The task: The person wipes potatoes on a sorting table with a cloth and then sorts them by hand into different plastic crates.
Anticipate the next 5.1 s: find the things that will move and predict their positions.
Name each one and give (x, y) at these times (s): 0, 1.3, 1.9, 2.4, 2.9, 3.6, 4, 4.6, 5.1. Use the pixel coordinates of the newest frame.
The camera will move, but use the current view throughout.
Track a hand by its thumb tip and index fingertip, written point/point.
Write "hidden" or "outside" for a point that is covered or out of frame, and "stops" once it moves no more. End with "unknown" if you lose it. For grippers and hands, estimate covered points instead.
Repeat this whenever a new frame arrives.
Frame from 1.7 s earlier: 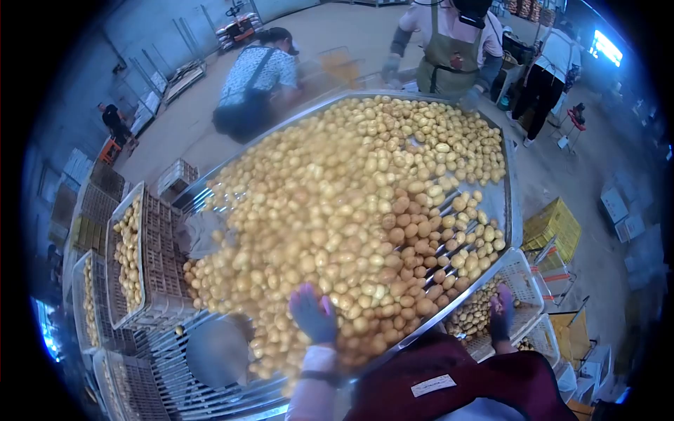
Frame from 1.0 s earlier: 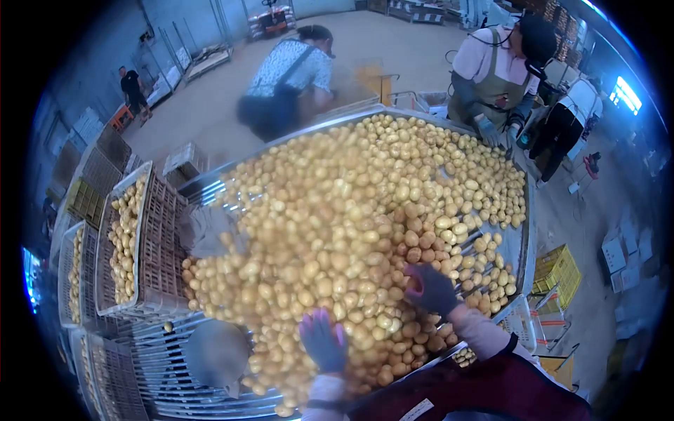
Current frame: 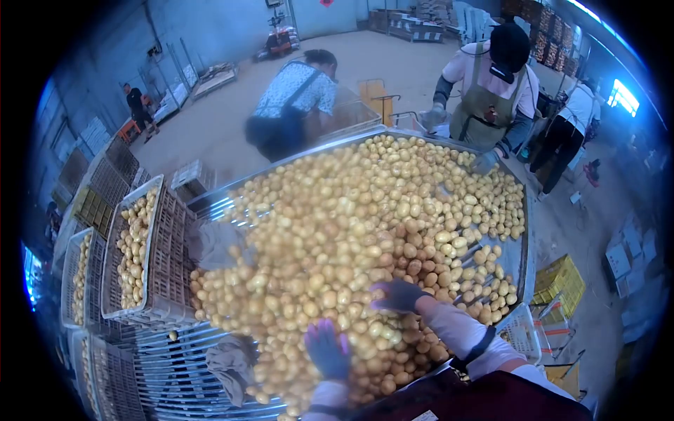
right hand: (372, 307)/(373, 289) (513, 420)/outside unknown

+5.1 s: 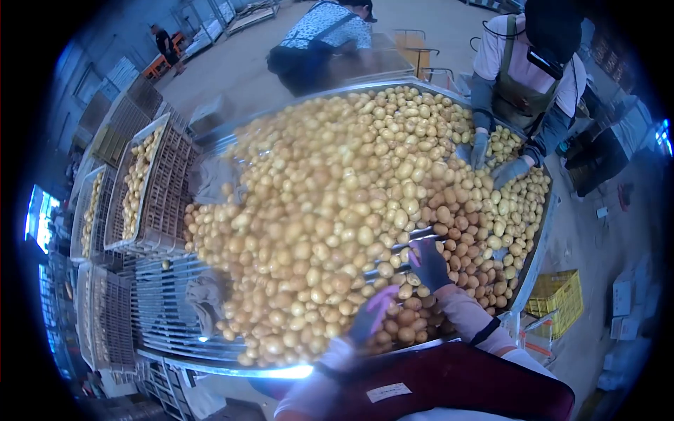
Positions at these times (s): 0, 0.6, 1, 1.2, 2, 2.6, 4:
handful of yellow potatoes: hidden (357, 311) (343, 308) (342, 309) (358, 324) (312, 315) (339, 313)
left hand: (392, 301)/(398, 288) (349, 294)/(372, 292) (334, 301)/(359, 290) (348, 303)/(364, 295) (352, 309)/(369, 301) (285, 304)/(309, 287) (343, 298)/(354, 283)
right hand: (410, 252)/(414, 243) (393, 242)/(387, 226) (342, 268)/(340, 249) (335, 267)/(336, 252) (358, 312)/(354, 290) (400, 306)/(397, 283) (347, 317)/(341, 302)

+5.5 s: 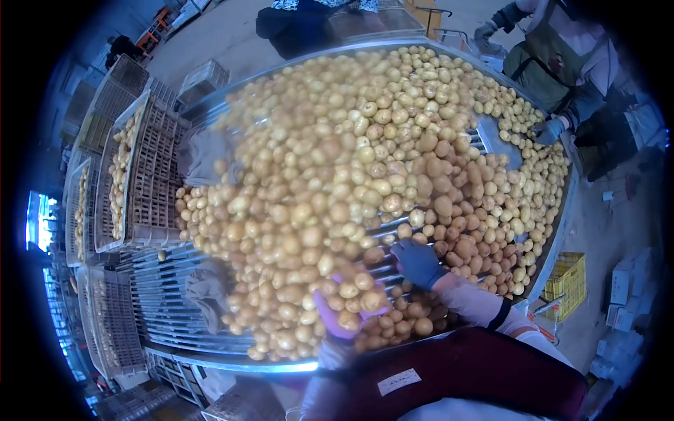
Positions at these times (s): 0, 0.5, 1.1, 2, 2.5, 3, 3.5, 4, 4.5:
handful of yellow potatoes: (351, 299) (360, 298) (379, 316) (460, 404) outside hidden hidden hidden hidden
left hand: (392, 292)/(389, 286) (379, 295)/(375, 275) (382, 294)/(404, 295) (481, 400)/(473, 410) outside/(473, 415) (490, 412)/(495, 399) (489, 306)/(491, 284) (490, 315)/(491, 294) (492, 315)/(491, 294)
right hand: (397, 260)/(395, 251) (374, 232)/(367, 222) (385, 261)/(379, 244) (467, 405)/(470, 397) outside/(462, 414) outside (455, 394)/(458, 390) (465, 382)/(467, 383) (467, 373)/(471, 371)

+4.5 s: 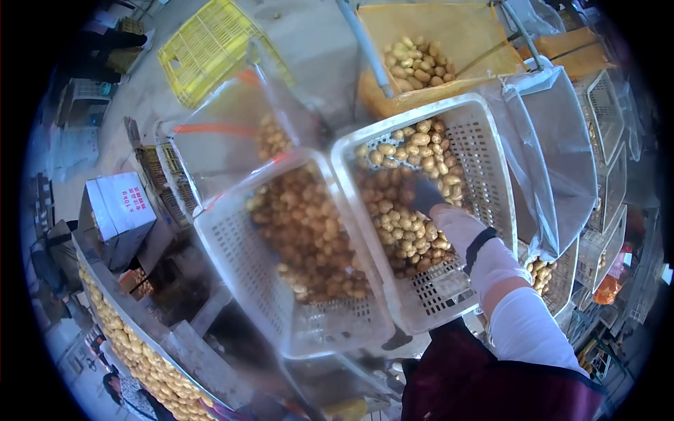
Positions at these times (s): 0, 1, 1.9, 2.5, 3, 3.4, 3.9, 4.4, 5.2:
yellow potato: hidden hidden hidden (438, 242) (477, 287) hidden hidden hidden hidden
right hand: (405, 203)/(403, 188) (430, 226)/(429, 215) (407, 230)/(401, 220) (435, 245)/(433, 235) (480, 287)/(477, 275) (416, 234)/(410, 222) (394, 213)/(401, 199) (379, 215)/(377, 202) (406, 270)/(407, 261)

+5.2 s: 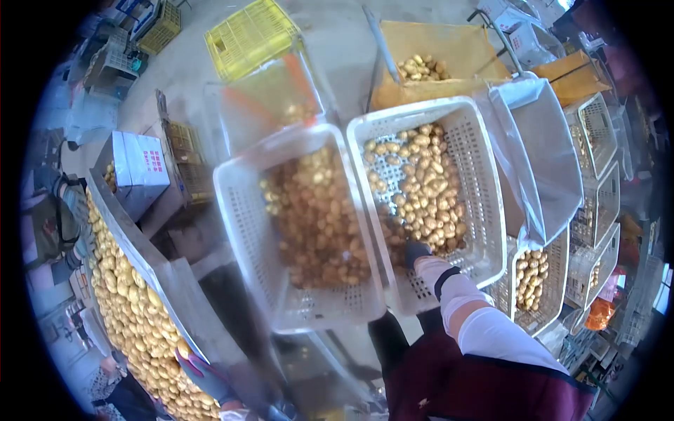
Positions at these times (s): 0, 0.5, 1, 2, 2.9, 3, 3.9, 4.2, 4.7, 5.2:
left hand: (188, 357)/(178, 350) (191, 350)/(176, 346) outside outside outside outside outside outside outside outside
right hand: (400, 257)/(402, 250) (516, 311)/(536, 290) (292, 419)/(271, 401) (136, 350)/(118, 343) (186, 406)/(179, 397) (194, 413)/(187, 403) (144, 365)/(135, 355) (182, 387)/(173, 380) (143, 369)/(133, 363) (190, 415)/(175, 404)

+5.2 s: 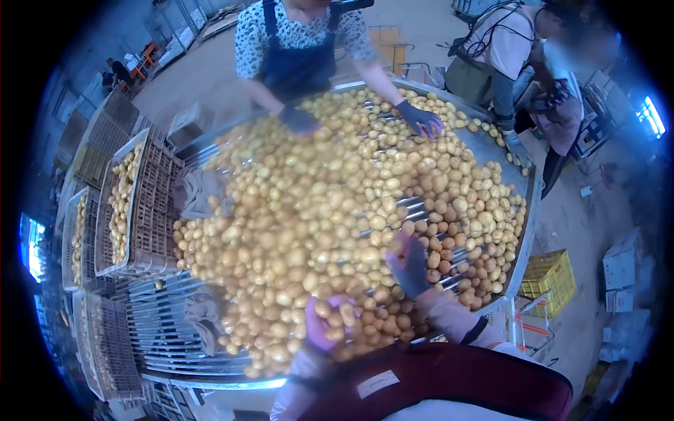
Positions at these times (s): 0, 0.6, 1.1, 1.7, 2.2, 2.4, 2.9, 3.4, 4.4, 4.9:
handful of yellow potatoes: (335, 319) (315, 324) (312, 325) (315, 324) (316, 321) (318, 322) (319, 325) (321, 324) (393, 358) (449, 404)
left hand: (327, 301)/(345, 295) (298, 309)/(316, 301) (290, 310)/(316, 295) (295, 314)/(321, 298) (295, 309)/(323, 296) (299, 309)/(325, 295) (295, 309)/(321, 296) (298, 308)/(321, 295) (394, 357)/(405, 348) outside/(455, 415)
right hand: (384, 259)/(394, 239) (414, 243)/(416, 229) (446, 257)/(446, 250) (378, 298)/(380, 279) (450, 318)/(458, 298) (458, 320)/(467, 302) (403, 315)/(399, 302) (423, 275)/(434, 262) (421, 355)/(412, 340) (463, 409)/(457, 406)

